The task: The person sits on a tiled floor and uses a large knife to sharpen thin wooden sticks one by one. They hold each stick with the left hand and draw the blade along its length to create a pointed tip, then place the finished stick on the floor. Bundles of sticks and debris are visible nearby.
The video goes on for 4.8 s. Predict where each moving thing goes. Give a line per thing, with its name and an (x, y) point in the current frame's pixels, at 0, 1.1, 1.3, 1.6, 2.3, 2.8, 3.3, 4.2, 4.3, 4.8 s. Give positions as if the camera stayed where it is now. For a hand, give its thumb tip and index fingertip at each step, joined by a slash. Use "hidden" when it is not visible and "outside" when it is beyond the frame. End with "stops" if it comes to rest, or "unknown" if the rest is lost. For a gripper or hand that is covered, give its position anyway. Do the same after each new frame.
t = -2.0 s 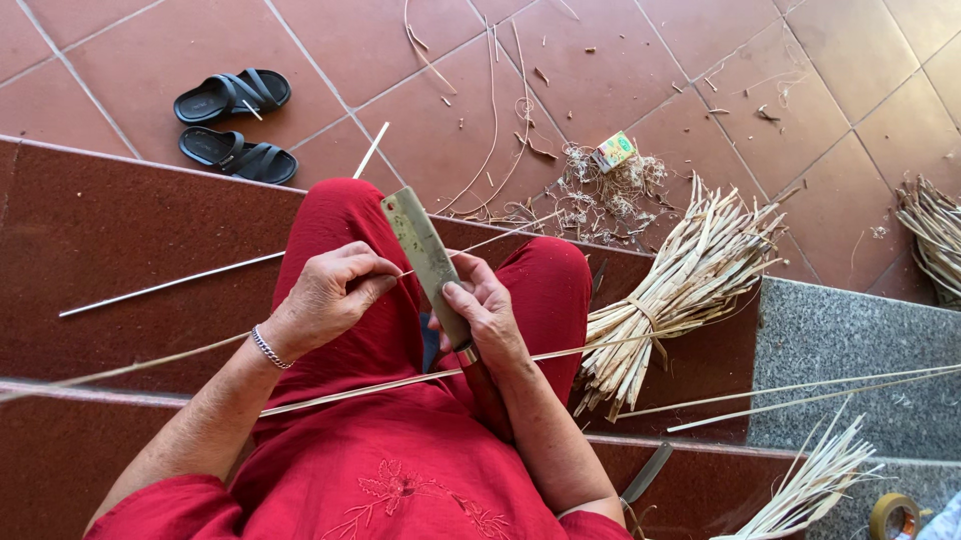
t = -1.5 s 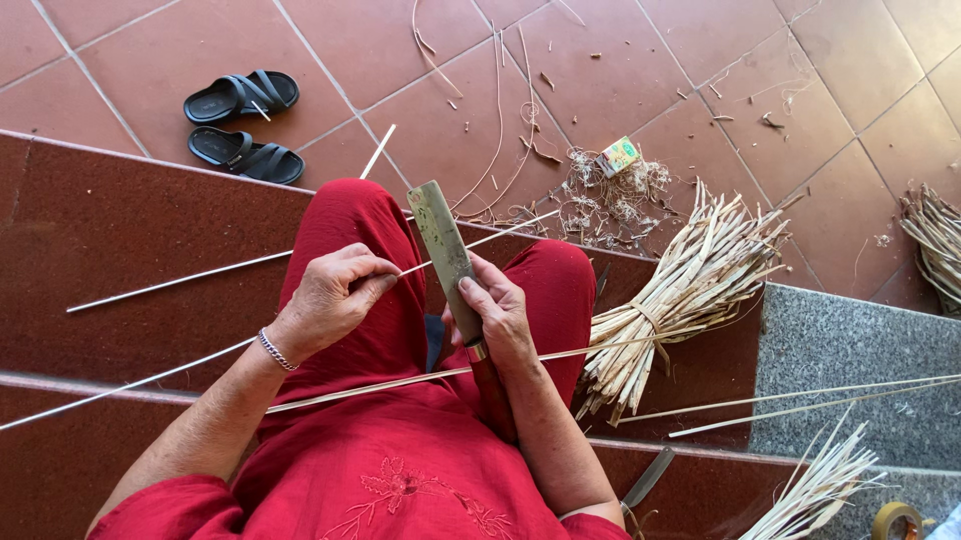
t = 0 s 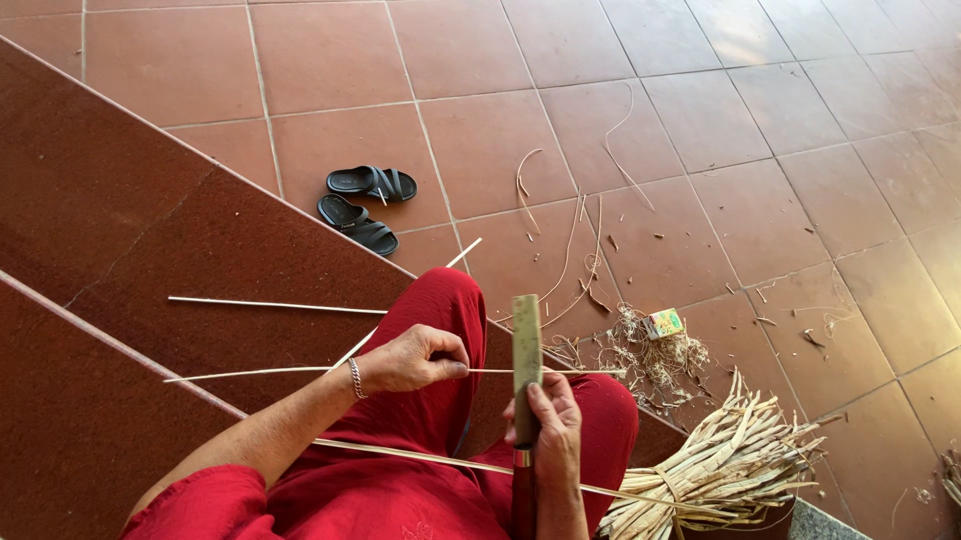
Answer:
large knife with wooden handle: (526, 413) (553, 411) (552, 409) (540, 409) (531, 372) (547, 369) (527, 380) (470, 386) (460, 389) (467, 394)
thin wooden stick: (398, 368) (395, 361) (380, 358) (370, 334) (129, 374) (89, 428) (154, 390) stops
thin wooden stick: (480, 467) (480, 467) (480, 467) (480, 467) (480, 467) (480, 467) (501, 453) (518, 285) (532, 283) (521, 309)
left hand: (465, 374)/(466, 371) (409, 364)/(412, 363) (393, 361)/(397, 361) (406, 327)/(410, 324) (145, 342)/(154, 345) (81, 395)/(78, 384) (364, 463)/(347, 452) (426, 346)/(435, 341) (433, 349)/(441, 345) (425, 365)/(434, 365)
right hand: (539, 383)/(532, 375) (565, 386)/(562, 359) (568, 385)/(564, 350) (553, 387)/(546, 355) (535, 339)/(524, 320) (547, 337)/(538, 324) (530, 348)/(519, 329) (467, 356)/(458, 320) (460, 362)/(453, 329) (468, 369)/(462, 344)

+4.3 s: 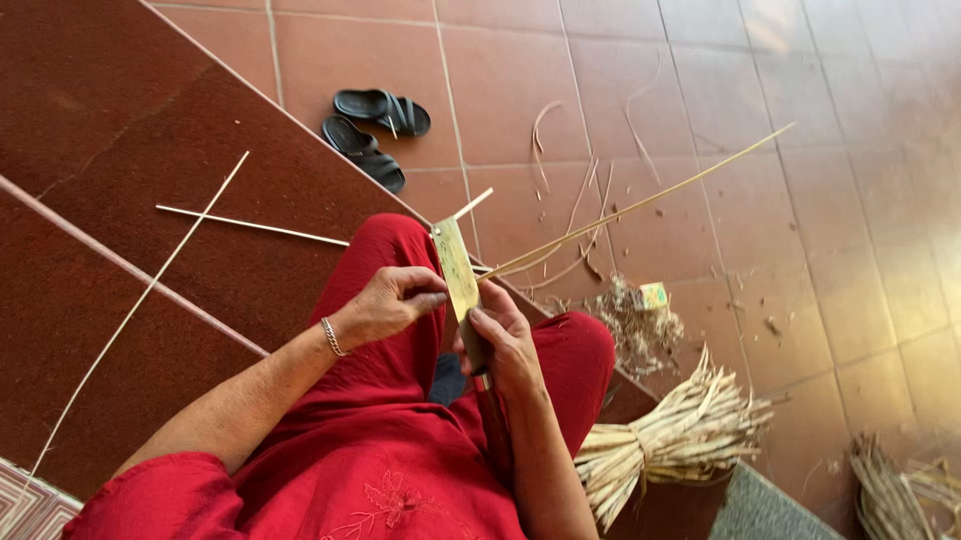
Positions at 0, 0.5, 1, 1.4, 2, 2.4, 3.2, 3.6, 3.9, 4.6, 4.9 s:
large knife with wooden handle: (473, 339) (478, 344) (452, 361) (446, 363) (462, 354) (476, 348) (481, 344) (456, 347) (464, 344) (482, 337) (445, 352)
thin wooden stick: (556, 243) (537, 267) (509, 293) (512, 296) (494, 310) (543, 295) (498, 303) (489, 292) (487, 295) (470, 304) (466, 302)
left hand: (451, 297)/(459, 293) (440, 311)/(448, 312) (439, 325)/(455, 318) (422, 335)/(434, 336) (391, 341)/(399, 346) (348, 354)/(358, 359) (303, 360)/(297, 371) (389, 318)/(387, 295) (453, 313)/(455, 312) (403, 328)/(407, 332) (435, 320)/(447, 312)
right hand: (478, 312)/(470, 279) (483, 320)/(476, 295) (456, 332)/(451, 317) (451, 338)/(447, 328) (465, 332)/(461, 321) (487, 325)/(488, 317) (488, 318)/(489, 309) (460, 314)/(462, 305) (467, 314)/(468, 305) (488, 312)/(489, 302) (447, 323)/(449, 310)

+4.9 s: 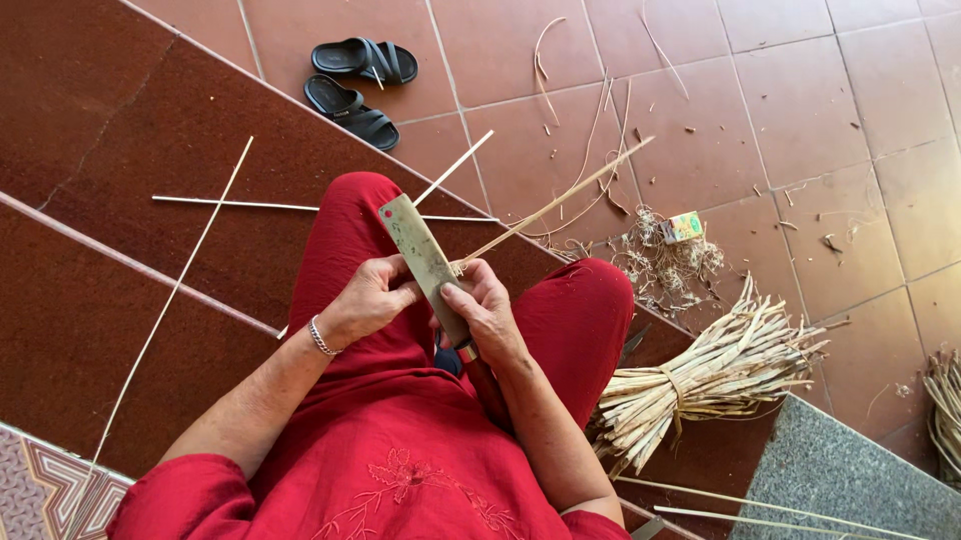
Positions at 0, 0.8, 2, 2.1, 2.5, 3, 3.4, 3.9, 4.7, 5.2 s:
large knife with wooden handle: (449, 312) (473, 304) (541, 289) (563, 287) (464, 314) (454, 320) (476, 305) (508, 292) (579, 279) (484, 302)
thin wooden stick: (468, 258) (450, 278) (350, 314) (313, 309) (398, 278) (415, 286) (417, 289) (401, 297) (300, 314) (425, 281)
left hand: (433, 281)/(446, 271) (406, 301)/(412, 305) (302, 330)/(311, 337) (300, 322)/(309, 329) (409, 274)/(418, 277) (428, 290)/(445, 280) (442, 286)/(451, 282) (424, 297)/(433, 293) (362, 296)/(373, 296) (459, 276)/(472, 269)
right hand: (448, 282)/(449, 268) (476, 275)/(476, 265) (557, 262)/(555, 251) (579, 260)/(575, 248) (467, 287)/(462, 259) (451, 290)/(445, 280) (473, 276)/(471, 270) (510, 262)/(508, 258) (599, 248)/(592, 235) (481, 274)/(467, 255)

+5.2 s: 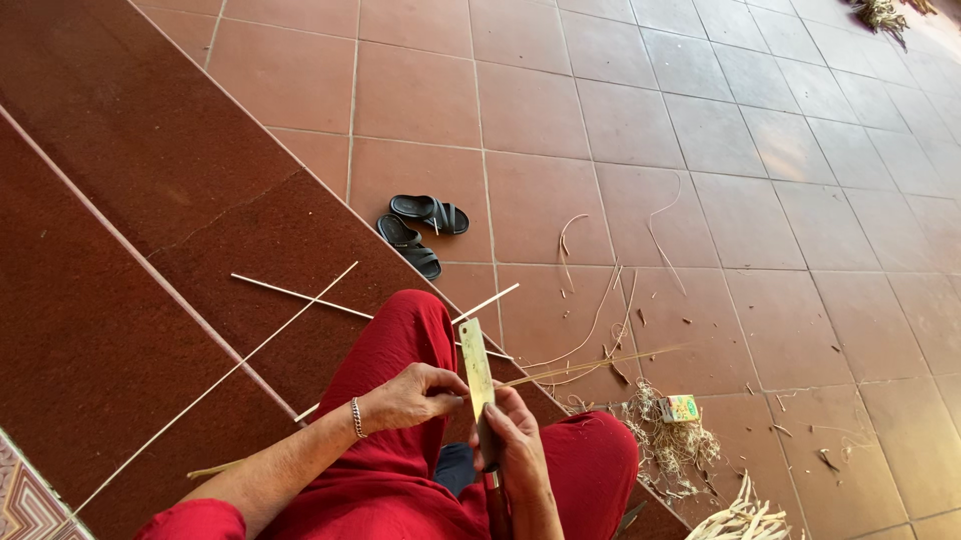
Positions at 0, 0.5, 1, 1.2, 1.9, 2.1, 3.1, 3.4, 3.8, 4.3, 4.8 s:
large knife with wooden handle: (488, 432) (567, 430) (563, 433) (482, 434) (469, 436) (473, 442) (468, 440) (487, 435) (500, 436) (519, 434) (485, 433)
thin wooden stick: (443, 396) (509, 391) (423, 381) (508, 383) (536, 372) (528, 384) (545, 384) (528, 391) (543, 390) (543, 390) (505, 389)
left hand: (475, 397)/(487, 395) (407, 394)/(407, 382) (414, 383)/(420, 376) (474, 390)/(482, 386) (473, 388)/(490, 381) (480, 396)/(497, 390) (422, 415)/(430, 415) (403, 413)/(409, 418) (378, 419)/(383, 421) (395, 421)/(408, 416) (467, 396)/(483, 385)
right hand: (491, 403)/(482, 383) (586, 399)/(579, 379) (576, 402)/(570, 367) (490, 404)/(485, 374) (472, 398)/(468, 387) (477, 402)/(471, 393) (474, 414)/(473, 405) (500, 408)/(499, 399) (513, 409)/(511, 400) (532, 402)/(534, 390) (488, 403)/(484, 395)

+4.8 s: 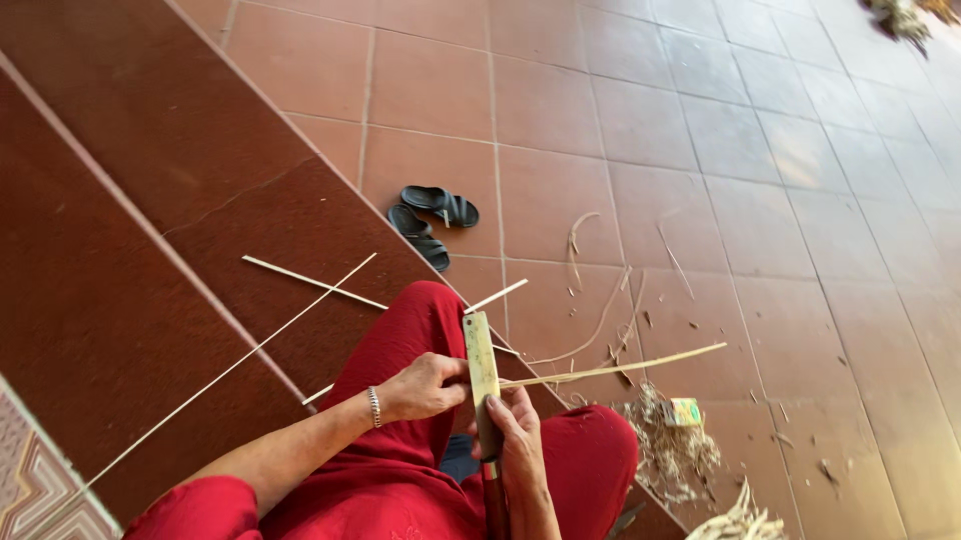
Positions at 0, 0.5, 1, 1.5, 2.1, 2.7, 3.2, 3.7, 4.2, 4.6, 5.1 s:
large knife with wooden handle: (488, 426) (523, 423) (477, 430) (527, 430) (460, 439) (506, 433) (528, 436) (605, 464) (612, 462) (609, 483) (586, 490)
thin wooden stick: (510, 384) (504, 388) (514, 382) (492, 384) (489, 385) (417, 399) (347, 396) (230, 351) (214, 392) (272, 366) (272, 366)
thin wooden stick: (470, 309) (470, 309) (470, 309) (470, 309) (470, 309) (470, 309) (470, 309) (470, 309) (470, 309) (414, 326) (522, 303)
left hand: (472, 389)/(489, 379) (449, 396)/(452, 398) (477, 395)/(493, 391) (412, 402)/(415, 406) (420, 400)/(428, 401) (364, 411)/(370, 415) (402, 403)/(405, 407) (292, 299)/(292, 306) (255, 355)/(255, 341) (397, 358)/(387, 343) (448, 334)/(452, 332)
right hand: (493, 397)/(489, 389) (528, 393)/(522, 392) (483, 399)/(478, 395) (541, 402)/(535, 391) (469, 408)/(467, 394) (519, 407)/(517, 401) (539, 402)/(534, 398) (628, 434)/(619, 410) (632, 427)/(621, 405) (634, 447)/(625, 426) (607, 454)/(604, 421)

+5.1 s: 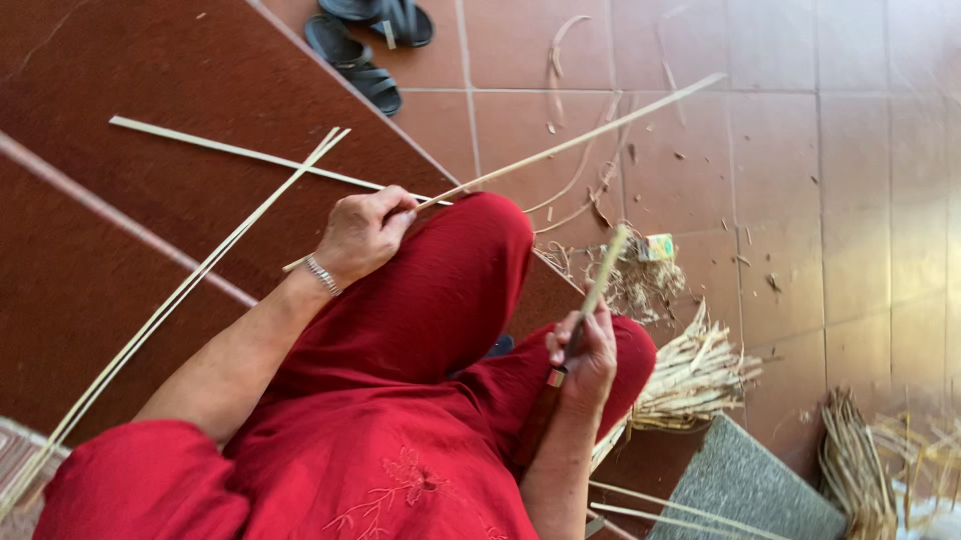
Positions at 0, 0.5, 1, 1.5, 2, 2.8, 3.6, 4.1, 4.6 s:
large knife with wooden handle: (572, 345) (528, 316) (463, 322) (478, 327) (476, 331) (459, 331) (544, 337) (524, 350) (528, 324)
thin wooden stick: (508, 170) (600, 266) (543, 276) (573, 282) (539, 307) (501, 317) (391, 293) (337, 245) outside
left hand: (415, 206)/(419, 202) (415, 272)/(418, 265) (425, 283)/(433, 276) (450, 290)/(462, 282) (435, 312)/(440, 313) (399, 315)/(409, 303) (326, 297)/(340, 292) (343, 226)/(344, 219) outside
right hand: (595, 312)/(591, 278) (543, 293)/(552, 248) (468, 293)/(461, 270) (488, 304)/(486, 272) (487, 311)/(482, 298) (468, 308)/(466, 296) (565, 315)/(560, 298) (551, 341)/(534, 274) (544, 309)/(523, 262)

